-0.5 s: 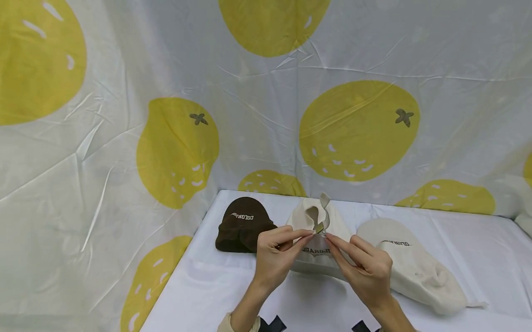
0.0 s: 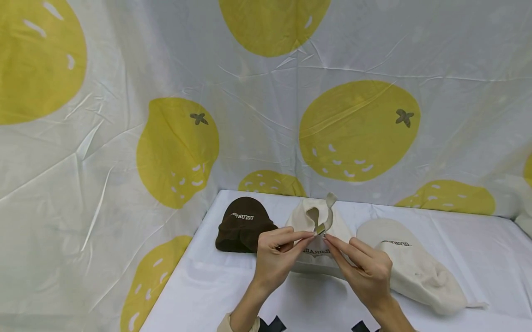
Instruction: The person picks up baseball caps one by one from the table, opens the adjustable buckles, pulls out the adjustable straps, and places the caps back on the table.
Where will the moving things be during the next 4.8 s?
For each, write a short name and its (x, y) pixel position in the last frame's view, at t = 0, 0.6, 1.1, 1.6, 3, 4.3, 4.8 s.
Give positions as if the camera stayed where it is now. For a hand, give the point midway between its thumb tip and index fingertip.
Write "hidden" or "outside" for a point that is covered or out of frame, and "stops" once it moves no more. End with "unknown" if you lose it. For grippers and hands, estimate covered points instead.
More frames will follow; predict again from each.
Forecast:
left hand: (308, 239) (308, 240) (310, 241) (312, 243) (309, 251) (303, 279) (304, 285)
right hand: (324, 243) (325, 244) (327, 244) (329, 243) (340, 236) stops

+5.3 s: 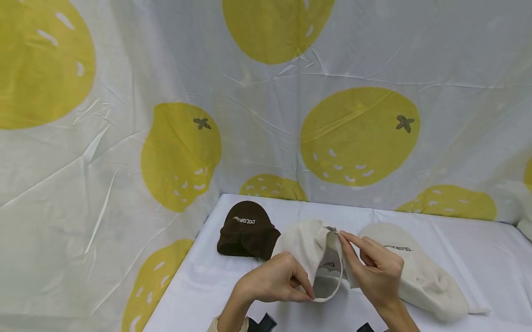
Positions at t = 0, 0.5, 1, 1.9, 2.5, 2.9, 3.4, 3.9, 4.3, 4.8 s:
beige baseball cap with dark lettering: (315, 254) (321, 253) (316, 253) (312, 265) (313, 264) (312, 261) (314, 261) (317, 263) stops
left hand: (304, 301) (310, 272) (290, 233) (294, 237) (297, 237) (299, 238) (299, 238) (301, 240) (302, 241) (305, 236)
right hand: (337, 237) (338, 237) (330, 254) (324, 275) (322, 278) (321, 275) (324, 255) (325, 244) (326, 242) (328, 237)

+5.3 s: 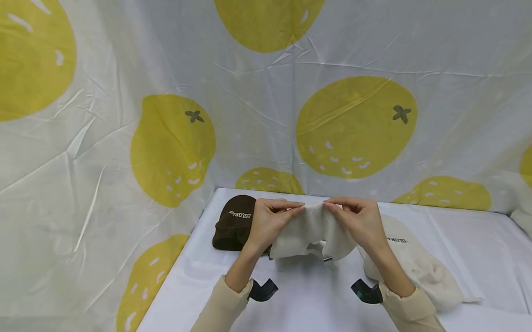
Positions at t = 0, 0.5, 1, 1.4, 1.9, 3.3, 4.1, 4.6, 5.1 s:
beige baseball cap with dark lettering: (313, 231) (309, 210) (308, 199) (308, 214) (308, 218) (315, 218) stops
left hand: (299, 208) (298, 185) (298, 178) (296, 198) (296, 217) (337, 230) (395, 269) (398, 273) (397, 273)
right hand: (320, 206) (316, 183) (317, 178) (314, 198) (313, 216) (351, 219) (414, 261) (420, 274) (418, 276)

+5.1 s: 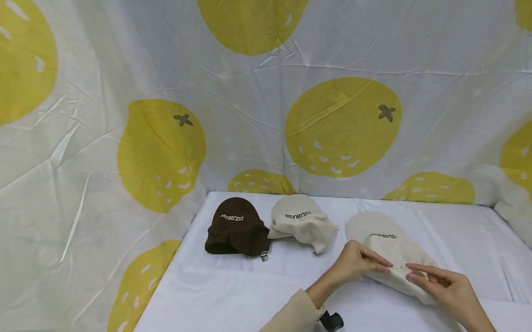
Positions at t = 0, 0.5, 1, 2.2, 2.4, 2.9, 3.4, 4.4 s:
cream baseball cap with dark lettering: (393, 257) (393, 258) (392, 262) (372, 289) (367, 289) (351, 287) (337, 280) (328, 270)
left hand: (387, 269) (388, 269) (387, 268) (351, 256) (342, 254) (333, 247) (328, 243) (318, 233)
right hand: (407, 271) (408, 271) (410, 272) (387, 267) (378, 264) (357, 254) (338, 248) (333, 240)

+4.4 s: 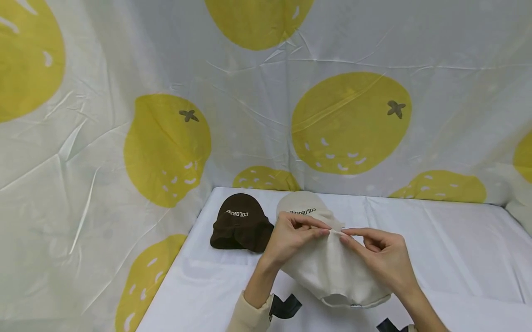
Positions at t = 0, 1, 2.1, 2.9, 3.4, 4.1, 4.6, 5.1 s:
cream baseball cap with dark lettering: (334, 268) (313, 245) (306, 239) (306, 239) (307, 238) (310, 231) (310, 230) (304, 223)
left hand: (324, 231) (293, 211) (282, 206) (283, 206) (290, 208) (312, 236) (316, 237) (332, 240)
right hand: (339, 239) (342, 253) (350, 256) (355, 247) (355, 239) (354, 233) (353, 234) (348, 234)

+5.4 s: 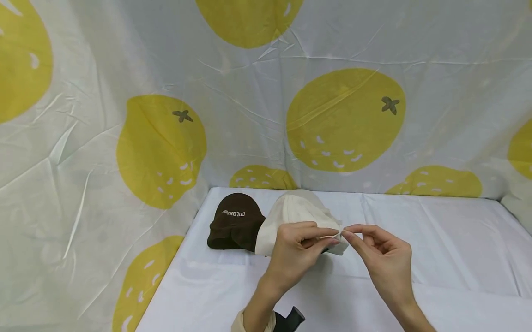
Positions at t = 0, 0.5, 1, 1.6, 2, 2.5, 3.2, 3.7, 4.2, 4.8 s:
left hand: (334, 240) (333, 239) (326, 236) (331, 237) (329, 237) (332, 237) (330, 239) (325, 237) stops
right hand: (342, 233) (341, 234) (342, 235) (337, 239) (336, 241) (335, 242) (333, 244) (325, 246) stops

